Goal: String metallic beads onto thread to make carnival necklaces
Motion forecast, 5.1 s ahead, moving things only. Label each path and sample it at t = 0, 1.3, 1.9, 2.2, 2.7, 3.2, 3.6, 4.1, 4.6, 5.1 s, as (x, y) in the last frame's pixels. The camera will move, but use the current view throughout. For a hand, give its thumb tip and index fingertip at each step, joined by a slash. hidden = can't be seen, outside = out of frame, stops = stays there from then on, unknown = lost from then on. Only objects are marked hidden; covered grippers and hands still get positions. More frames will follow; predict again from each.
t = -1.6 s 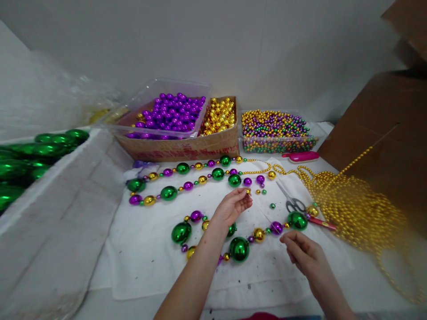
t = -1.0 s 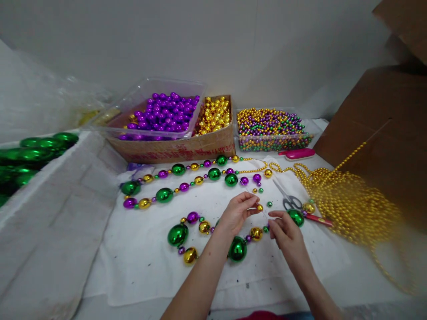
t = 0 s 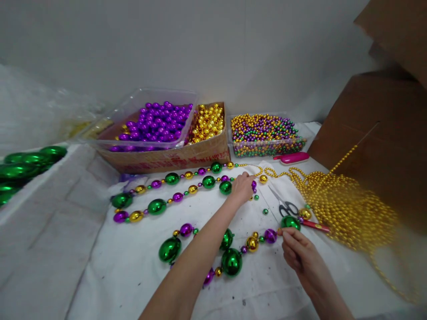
long beading needle: (275, 216) (249, 226) (250, 226) (252, 226) (251, 225) (255, 222) (252, 184) (278, 202) (262, 224) (262, 226)
medium purple bead: (254, 185) (237, 199) (238, 199) (241, 205) (242, 207) (255, 218) (265, 223) (259, 233) stops
small green bead: (265, 212) (265, 212) (265, 212) (265, 212) (265, 212) (265, 212) (265, 210) (265, 207) (245, 199) (243, 199)
left hand: (250, 187)/(255, 182) (234, 200)/(232, 194) (235, 202)/(234, 195) (240, 208)/(233, 193) (240, 210)/(230, 193) (248, 210)/(250, 205) (253, 186)/(257, 185) (269, 210)/(270, 208) (245, 200)/(246, 196) (242, 202)/(240, 197)
right hand: (283, 233)/(281, 237) (266, 255)/(260, 249) (266, 254)/(261, 250) (265, 253)/(261, 248) (266, 255)/(262, 247) (260, 232)/(261, 230) (264, 212)/(261, 212) (287, 223)/(282, 224) (279, 248)/(273, 242) (279, 253)/(273, 247)

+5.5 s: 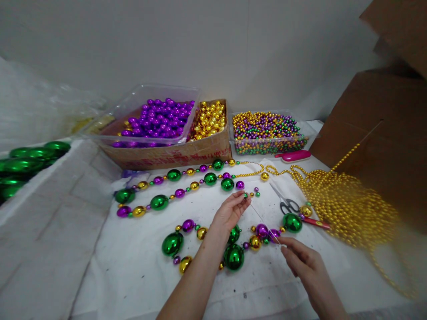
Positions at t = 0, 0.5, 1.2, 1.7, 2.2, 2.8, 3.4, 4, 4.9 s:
long beading needle: (264, 221) (281, 208) (275, 216) (256, 236) (249, 226) (250, 208) (242, 173) (270, 222) (262, 212)
small green bead: (246, 196) (259, 208) (281, 229) (264, 246) (262, 243) (259, 223) stops
medium gold bead: (264, 177) (264, 177) (235, 180) (228, 194) (229, 199) (249, 214) (251, 212) (261, 223) (261, 223)
small purple bead: (256, 189) (256, 189) (256, 189) (256, 189) (256, 189) (256, 189) (256, 189) (252, 188) (246, 187)
left hand: (245, 197)/(243, 193) (267, 194)/(269, 184) (234, 178)/(237, 174) (224, 192)/(231, 192) (227, 195)/(234, 196) (242, 196)/(247, 196) (242, 167)/(250, 167) (261, 187)/(258, 186) (245, 188)/(246, 184)
right hand: (281, 247)/(275, 244) (289, 232)/(287, 238) (283, 236)/(282, 244) (267, 254)/(267, 263) (265, 252)/(265, 258) (261, 228)/(261, 221) (256, 195)/(255, 201) (279, 223)/(278, 230) (276, 235)/(273, 234)

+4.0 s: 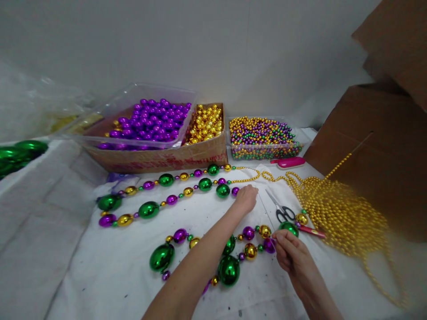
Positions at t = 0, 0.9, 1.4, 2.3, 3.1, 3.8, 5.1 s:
long beading needle: (268, 233) (259, 221) (259, 213) (255, 221) (240, 241) (245, 239) (228, 181)
unfinished bead necklace: (228, 270) (228, 270) (228, 270) (228, 270) (228, 270) (228, 270) (224, 281)
small purple bead: (249, 196) (243, 194) (265, 225) (262, 241) (253, 267) (253, 260) (239, 227)
large green bead: (223, 191) (223, 191) (223, 191) (228, 208) (224, 205) (233, 217) (236, 208)
left hand: (258, 194)/(255, 193) (242, 196)/(243, 192) (239, 194)/(240, 190) (221, 205)/(227, 202) (219, 207)/(221, 203) (233, 225)/(225, 199) (232, 183)/(232, 185)
right hand: (277, 234)/(276, 241) (275, 247)/(270, 245) (273, 241)/(271, 250) (266, 248)/(265, 255) (256, 275)/(258, 285) (255, 270)/(255, 276) (253, 219)/(244, 199)

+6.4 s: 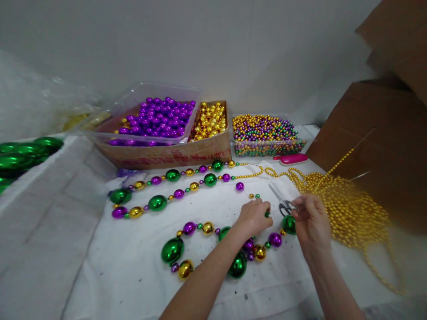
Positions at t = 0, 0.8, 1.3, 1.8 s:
long beading needle: (354, 179) (363, 185) (369, 189) hidden
unfinished bead necklace: (237, 264) (238, 278) (236, 265) (236, 261)
medium purple bead: (248, 244) (229, 254) (215, 260) (209, 255)
large green bead: (266, 212) (255, 218) (245, 224) (237, 223)
left hand: (269, 220)/(269, 215) (264, 228)/(259, 216) (251, 233)/(249, 222) (243, 232)/(240, 221)
right hand: (307, 196)/(306, 199) (324, 191)/(324, 195) (361, 188)/(364, 196) (398, 186)/(407, 199)

